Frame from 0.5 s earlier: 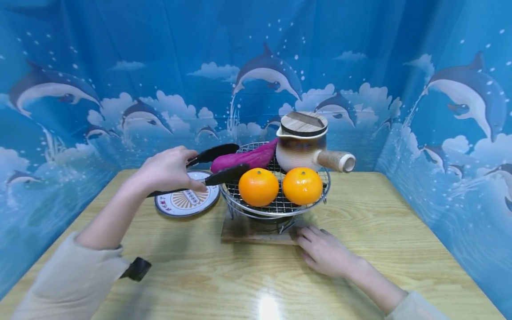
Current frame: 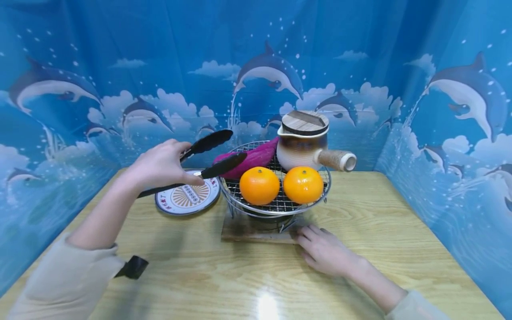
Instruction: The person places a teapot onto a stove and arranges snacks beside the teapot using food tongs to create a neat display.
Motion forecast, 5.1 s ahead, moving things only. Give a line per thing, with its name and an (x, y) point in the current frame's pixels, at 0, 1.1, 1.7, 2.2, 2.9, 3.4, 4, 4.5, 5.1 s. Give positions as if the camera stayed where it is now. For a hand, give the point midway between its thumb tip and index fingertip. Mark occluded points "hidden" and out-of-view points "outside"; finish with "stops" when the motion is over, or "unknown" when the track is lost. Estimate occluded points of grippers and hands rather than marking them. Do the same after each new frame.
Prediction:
black food tongs: (185, 170) (159, 164) (147, 186) (160, 207) (170, 229) (171, 237) (176, 240) (179, 239) (180, 238)
left hand: (198, 162) (163, 151) (151, 179) (165, 204) (178, 225) (179, 236) (181, 238) stops

